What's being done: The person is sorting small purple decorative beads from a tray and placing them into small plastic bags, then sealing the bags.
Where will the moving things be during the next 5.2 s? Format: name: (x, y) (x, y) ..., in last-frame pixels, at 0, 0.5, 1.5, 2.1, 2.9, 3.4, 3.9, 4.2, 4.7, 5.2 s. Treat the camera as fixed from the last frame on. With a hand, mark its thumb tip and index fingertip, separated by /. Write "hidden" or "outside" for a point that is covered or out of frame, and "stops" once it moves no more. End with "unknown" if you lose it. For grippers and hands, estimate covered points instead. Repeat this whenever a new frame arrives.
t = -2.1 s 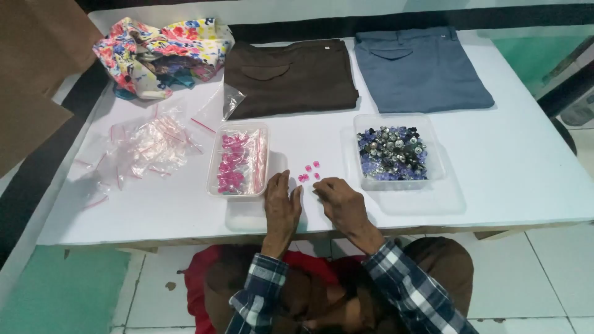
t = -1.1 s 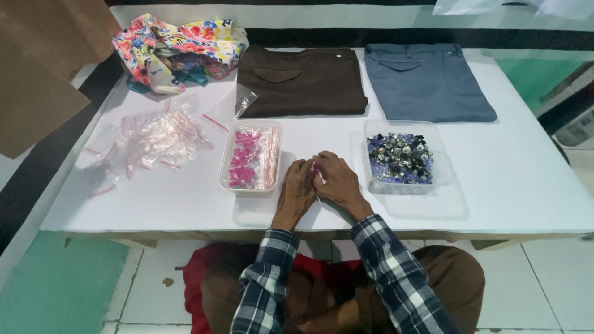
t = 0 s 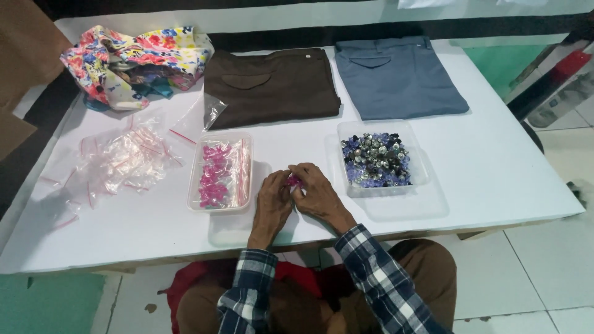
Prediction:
small clear zip bag: hidden hidden hidden hidden hidden hidden hidden (89, 189) (108, 189) (99, 200)
left hand: (288, 189)/(292, 172) (288, 189)/(285, 168) (290, 192)/(293, 178) (291, 199)/(289, 181) (172, 244)/(163, 237) (87, 205)/(58, 196) (96, 200)/(94, 193) (112, 197)/(99, 187) (127, 199)/(101, 184) (88, 203)/(81, 191)
right hand: (298, 187)/(288, 170) (298, 190)/(290, 166) (298, 190)/(291, 173) (299, 192)/(290, 171) (182, 259)/(178, 252) (113, 220)/(100, 203) (102, 207)/(78, 177) (122, 210)/(114, 191) (119, 201)/(117, 197) (120, 207)/(111, 200)

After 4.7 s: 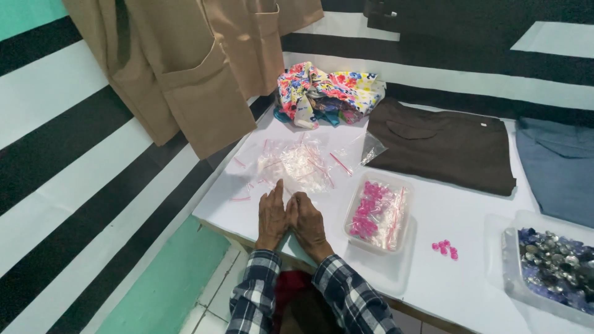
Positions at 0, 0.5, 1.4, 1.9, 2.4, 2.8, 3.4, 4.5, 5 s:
small clear zip bag: (287, 188) (286, 196) (466, 277) (472, 274) (480, 275) (479, 263) (475, 250) (441, 225) (451, 234)
left hand: (293, 200)/(281, 182) (280, 196)/(275, 184) (449, 266)/(451, 265) (479, 287)/(469, 267) (485, 287)/(486, 289) (477, 278)/(481, 265) (452, 260)/(458, 254) (432, 226)/(443, 216) (439, 229)/(449, 220)
right hand: (293, 201)/(292, 197) (298, 208)/(294, 200) (488, 292)/(473, 282) (485, 286)/(482, 287) (498, 279)/(489, 270) (485, 277)/(483, 262) (480, 269)/(498, 246) (468, 261)/(459, 257) (479, 247)/(481, 236)

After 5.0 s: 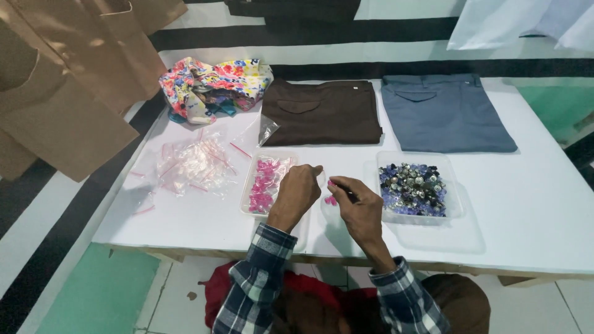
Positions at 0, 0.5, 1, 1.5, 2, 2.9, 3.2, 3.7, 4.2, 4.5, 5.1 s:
small pink beads: (330, 199) (330, 199) (330, 199) (330, 199) (330, 199) (330, 200) (316, 196) (316, 203) (318, 202) (322, 201) (311, 196)
small clear zip bag: (322, 184) (321, 186) (322, 187) (321, 190) (317, 181) (311, 181) (315, 193) (314, 197) (315, 195) (317, 190) (307, 188)
left hand: (312, 182)/(320, 172) (318, 184)/(328, 174) (319, 181)/(328, 172) (316, 184)/(329, 178) (311, 171)/(321, 164) (304, 175)/(304, 172) (313, 181)/(312, 177) (311, 180)/(320, 181) (311, 180)/(321, 178) (312, 170)/(319, 172) (302, 174)/(307, 177)
right hand: (330, 187)/(331, 178) (323, 184)/(322, 175) (327, 183)/(325, 173) (324, 189)/(321, 189) (325, 189)/(316, 181) (341, 202)/(337, 196) (318, 191)/(319, 183) (318, 193)/(315, 193) (322, 196)/(311, 190) (322, 191)/(313, 177) (328, 202)/(327, 195)

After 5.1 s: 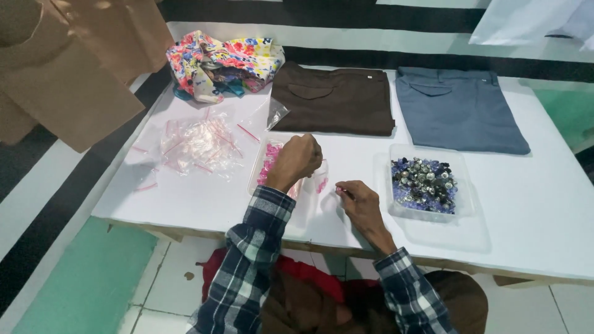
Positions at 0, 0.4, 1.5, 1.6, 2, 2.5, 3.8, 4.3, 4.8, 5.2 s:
small pink beads: (322, 185) (334, 199) (338, 199) (341, 203) (342, 200) (342, 198) (328, 185) (270, 185) (275, 188) hidden
small clear zip bag: (320, 176) (333, 187) (338, 188) (341, 191) (342, 187) (342, 186) (339, 170) (284, 165) (286, 168) (286, 177)
left hand: (317, 161)/(321, 165) (329, 166)/(337, 170) (333, 175)/(342, 176) (336, 174)/(344, 172) (336, 174)/(339, 171) (340, 178)/(342, 174) (332, 170)/(328, 166) (283, 141)/(280, 128) (287, 142)/(286, 131) (283, 163)/(284, 143)
right hand: (340, 192)/(339, 184) (335, 176)/(332, 168) (335, 187)/(347, 171) (342, 186)/(350, 172) (345, 179)/(346, 172) (352, 175)/(349, 175) (355, 163)/(356, 160) (304, 154)/(305, 155) (292, 157)/(294, 150) (289, 168)/(291, 153)

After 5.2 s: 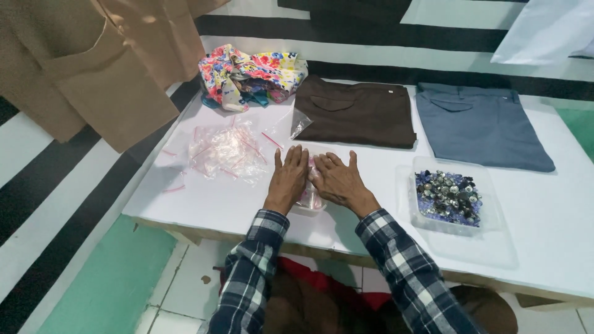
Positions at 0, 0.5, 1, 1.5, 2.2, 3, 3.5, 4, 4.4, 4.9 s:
left hand: (305, 170)/(308, 151) (309, 181)/(308, 154) (313, 170)/(310, 153) (310, 173)/(311, 153) (390, 175)/(391, 169) (428, 186)/(435, 184) (439, 174)/(444, 171) (430, 171)/(437, 172) (428, 170)/(434, 168) (437, 177)/(448, 172)
right hand: (313, 175)/(314, 160) (313, 179)/(314, 162) (316, 172)/(316, 160) (315, 172)/(316, 160) (420, 170)/(418, 166) (457, 194)/(453, 190) (460, 189)/(451, 185) (456, 184)/(450, 186) (452, 184)/(445, 175) (453, 186)/(451, 170)

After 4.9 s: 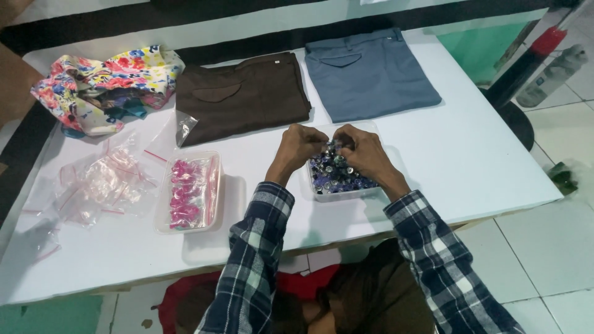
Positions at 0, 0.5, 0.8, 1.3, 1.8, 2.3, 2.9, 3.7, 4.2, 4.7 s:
small purple beads: hidden hidden hidden hidden hidden (330, 138) (323, 141) (315, 142) (259, 173) (259, 182)
left hand: (322, 149)/(330, 140) (317, 145)/(326, 141) (313, 151)/(319, 146) (318, 151)/(324, 151) (320, 151)/(326, 151) (324, 141)/(326, 131) (324, 141)/(326, 132) (317, 144)/(315, 131) (258, 178)/(255, 168) (257, 188)/(253, 169)
right hand: (340, 153)/(334, 136) (335, 155)/(330, 145) (323, 161)/(328, 152) (343, 151)/(337, 146) (349, 157)/(340, 154) (335, 143)/(331, 127) (328, 147)/(323, 135) (320, 145)/(316, 131) (267, 177)/(262, 166) (264, 186)/(261, 171)

